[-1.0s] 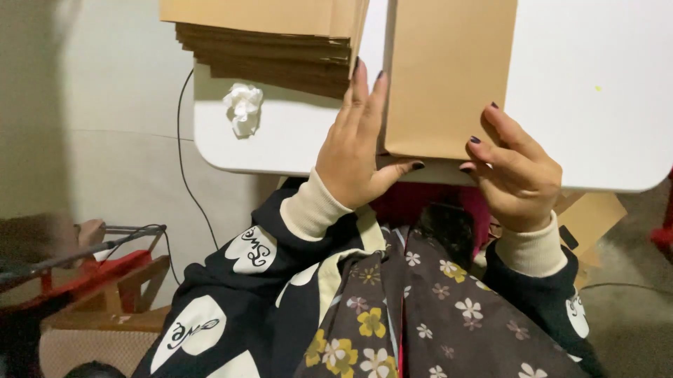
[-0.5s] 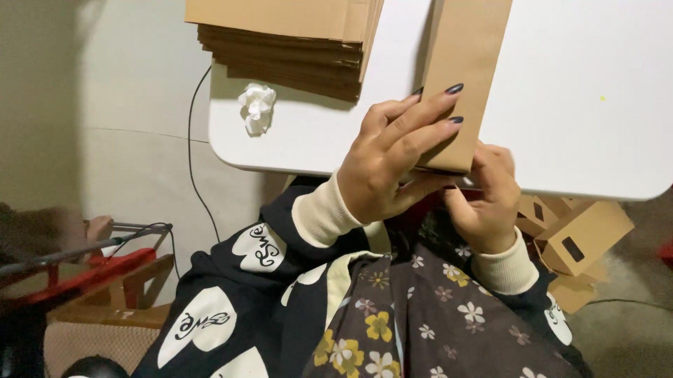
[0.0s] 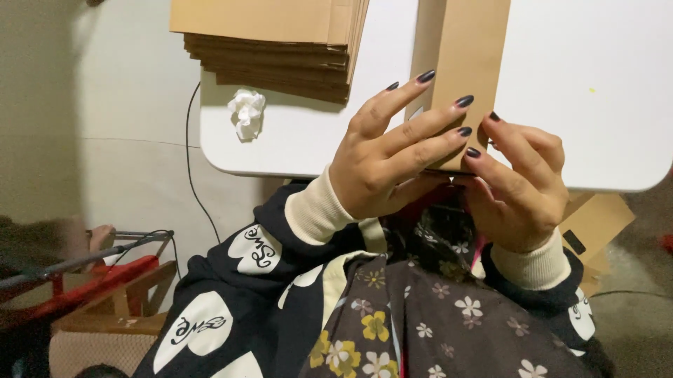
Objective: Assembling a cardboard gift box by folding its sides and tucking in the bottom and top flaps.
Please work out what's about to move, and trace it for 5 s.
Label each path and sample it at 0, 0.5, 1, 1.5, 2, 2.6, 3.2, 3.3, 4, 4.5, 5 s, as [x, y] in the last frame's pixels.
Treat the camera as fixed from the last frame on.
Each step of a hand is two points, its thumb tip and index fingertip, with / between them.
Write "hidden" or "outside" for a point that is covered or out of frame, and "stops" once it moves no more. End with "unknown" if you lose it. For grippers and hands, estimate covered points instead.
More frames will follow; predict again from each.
brown cardboard gift box with window: [461, 71] [466, 64] [466, 61] [477, 63] [453, 77] [452, 76] [449, 74] [448, 72] [475, 51] [480, 37] [505, 8]
left hand: [451, 172]/[462, 137] [453, 175]/[470, 139] [448, 176]/[451, 129] [454, 173]/[436, 108] [432, 168]/[447, 133] [432, 169]/[448, 136] [411, 164]/[418, 153] [412, 163]/[414, 155] [410, 152]/[428, 101] [418, 167]/[471, 114] [447, 114]/[476, 60]
right hand: [470, 172]/[471, 156] [459, 168]/[460, 163] [442, 163]/[447, 154] [453, 157]/[458, 150] [494, 171]/[495, 154] [452, 166]/[454, 164] [452, 163]/[452, 167] [453, 164]/[452, 165] [468, 152]/[482, 132] [475, 153]/[485, 136] [491, 109]/[496, 89]

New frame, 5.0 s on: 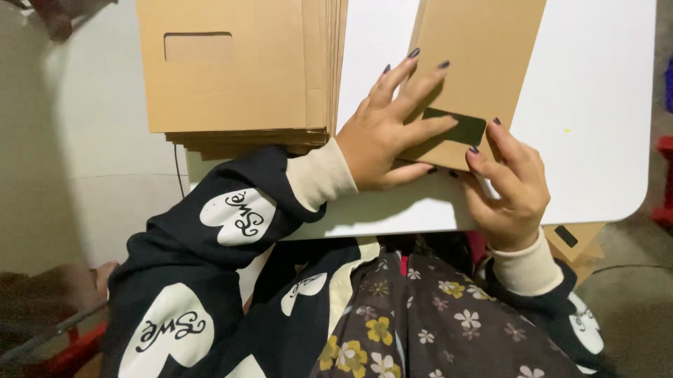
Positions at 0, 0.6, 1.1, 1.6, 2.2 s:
brown cardboard gift box with window: [475, 71] [445, 10] [468, 16] [489, 23] [480, 53]
left hand: [430, 166]/[452, 122] [430, 116]/[435, 111] [431, 127]/[436, 60] [424, 94]/[405, 25] [440, 104]/[408, 29]
right hand: [471, 164]/[474, 153] [443, 117]/[460, 116] [495, 76]/[515, 24] [516, 65]/outside [524, 60]/[512, 12]

